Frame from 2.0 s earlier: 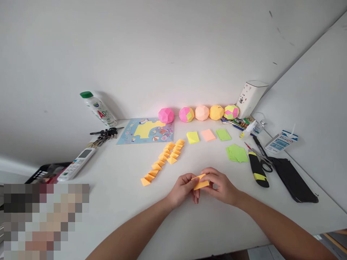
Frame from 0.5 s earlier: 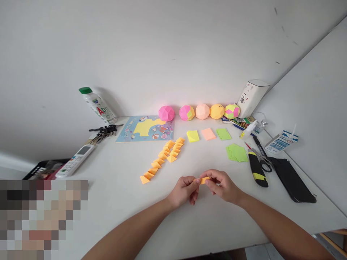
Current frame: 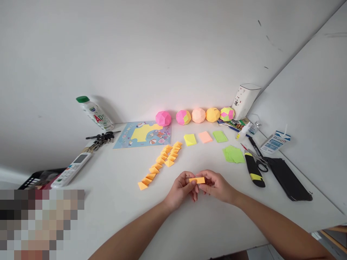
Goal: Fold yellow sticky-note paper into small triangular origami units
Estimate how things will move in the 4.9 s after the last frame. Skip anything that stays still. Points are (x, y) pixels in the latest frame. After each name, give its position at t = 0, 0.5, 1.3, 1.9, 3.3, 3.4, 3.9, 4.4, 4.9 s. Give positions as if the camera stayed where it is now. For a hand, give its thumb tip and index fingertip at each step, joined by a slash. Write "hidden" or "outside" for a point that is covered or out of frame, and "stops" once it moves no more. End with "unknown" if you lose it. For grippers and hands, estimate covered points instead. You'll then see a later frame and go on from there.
left hand: (195, 180)/(194, 179) (199, 182)/(199, 183) (198, 181)/(199, 184) (196, 177)/(194, 183) (193, 177)/(191, 178) (193, 178)/(195, 177) (197, 185)/(201, 175) (198, 183)/(203, 180) (198, 184)/(204, 186)
right hand: (200, 186)/(197, 180) (201, 182)/(198, 179) (201, 181)/(201, 181) (201, 179)/(205, 184) (201, 183)/(203, 186) (202, 182)/(203, 186) (201, 180)/(204, 184) (201, 180)/(203, 178) (201, 181)/(203, 181)

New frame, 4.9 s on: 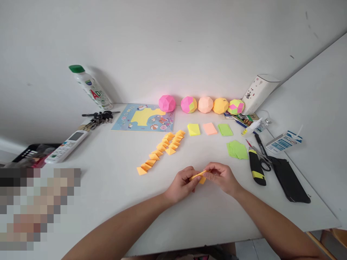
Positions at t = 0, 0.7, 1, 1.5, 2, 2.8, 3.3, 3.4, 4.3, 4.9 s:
left hand: (200, 177)/(205, 179) (201, 177)/(201, 188) (201, 177)/(203, 187) (200, 176)/(200, 185) (202, 178)/(201, 177) (199, 174)/(198, 175) (198, 172)/(194, 174) (197, 171)/(194, 174) (200, 174)/(197, 177) (196, 169)/(193, 171)
right hand: (204, 174)/(205, 174) (204, 175)/(205, 176) (204, 175)/(204, 177) (206, 171)/(206, 177) (205, 172)/(203, 175) (204, 177)/(199, 174) (204, 176)/(199, 174) (204, 176)/(199, 174) (203, 177)/(199, 177) (209, 168)/(209, 173)

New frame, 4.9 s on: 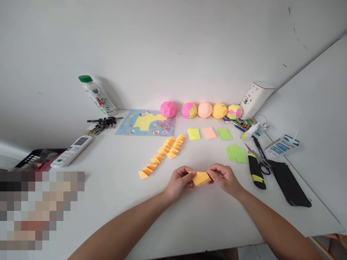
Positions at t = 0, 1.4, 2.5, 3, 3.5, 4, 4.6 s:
yellow-orange sticky note: (201, 178) (202, 187) (204, 182) (201, 181) stops
left hand: (196, 172)/(193, 175) (201, 181)/(197, 186) (194, 171)/(192, 176) (199, 175)/(195, 170) (198, 178)/(194, 170) (199, 181)/(201, 168) (201, 181)/(205, 178)
right hand: (209, 171)/(209, 177) (206, 183)/(206, 187) (208, 176)/(211, 179) (204, 174)/(203, 176) (203, 178)/(201, 171) (202, 180)/(204, 180) (204, 179)/(208, 180)

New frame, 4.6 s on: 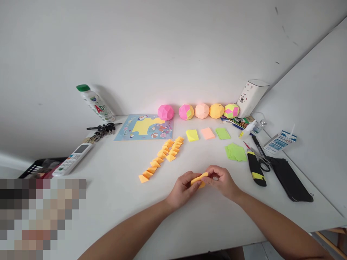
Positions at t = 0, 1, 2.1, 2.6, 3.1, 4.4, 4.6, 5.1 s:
yellow-orange sticky note: (200, 179) (199, 183) (200, 184) (200, 184) (199, 185) stops
left hand: (201, 182)/(205, 178) (200, 183)/(204, 186) (201, 184)/(200, 191) (201, 184)/(198, 191) (203, 185)/(199, 191) (197, 179)/(199, 185) (194, 175)/(196, 186) (199, 180)/(197, 184)
right hand: (203, 179)/(208, 180) (204, 177)/(202, 177) (204, 177)/(204, 180) (205, 176)/(205, 180) (202, 183)/(200, 182) stops

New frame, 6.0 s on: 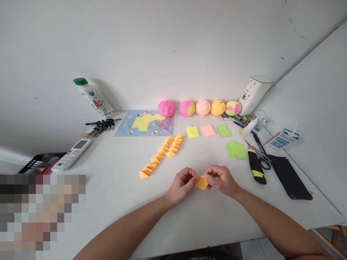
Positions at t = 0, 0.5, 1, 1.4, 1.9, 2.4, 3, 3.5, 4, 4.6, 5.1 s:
yellow-orange sticky note: (201, 182) (199, 181) (198, 178) (200, 176) (201, 180) (201, 180) (201, 183) (200, 178) (200, 173) stops
left hand: (197, 176)/(195, 179) (196, 175)/(192, 179) (192, 169)/(195, 175) (196, 172)/(196, 171) (198, 175)/(198, 175) (199, 176)/(200, 173) (199, 177)/(198, 172) (200, 180)/(202, 175) (198, 176)/(201, 168) (200, 179)/(203, 169) (201, 178)/(206, 174)

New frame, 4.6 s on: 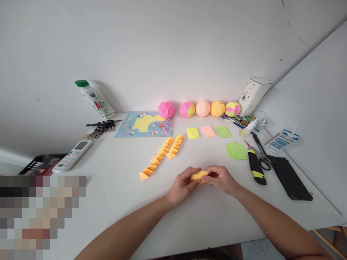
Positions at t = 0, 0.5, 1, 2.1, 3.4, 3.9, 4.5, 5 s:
yellow-orange sticky note: (200, 176) (201, 176) (201, 177) (201, 179) (201, 181) stops
left hand: (200, 180)/(203, 170) (201, 179)/(206, 175) (201, 179)/(207, 182) (202, 181)/(203, 187) (201, 178)/(202, 181) (201, 178)/(200, 177) (201, 177)/(198, 181) (200, 177)/(196, 182)
right hand: (203, 177)/(209, 181) (204, 176)/(210, 179) (204, 176)/(203, 174) (204, 175)/(205, 176) (203, 178)/(201, 179) (203, 178)/(199, 177) (204, 178)/(199, 180) (203, 179)/(200, 181)

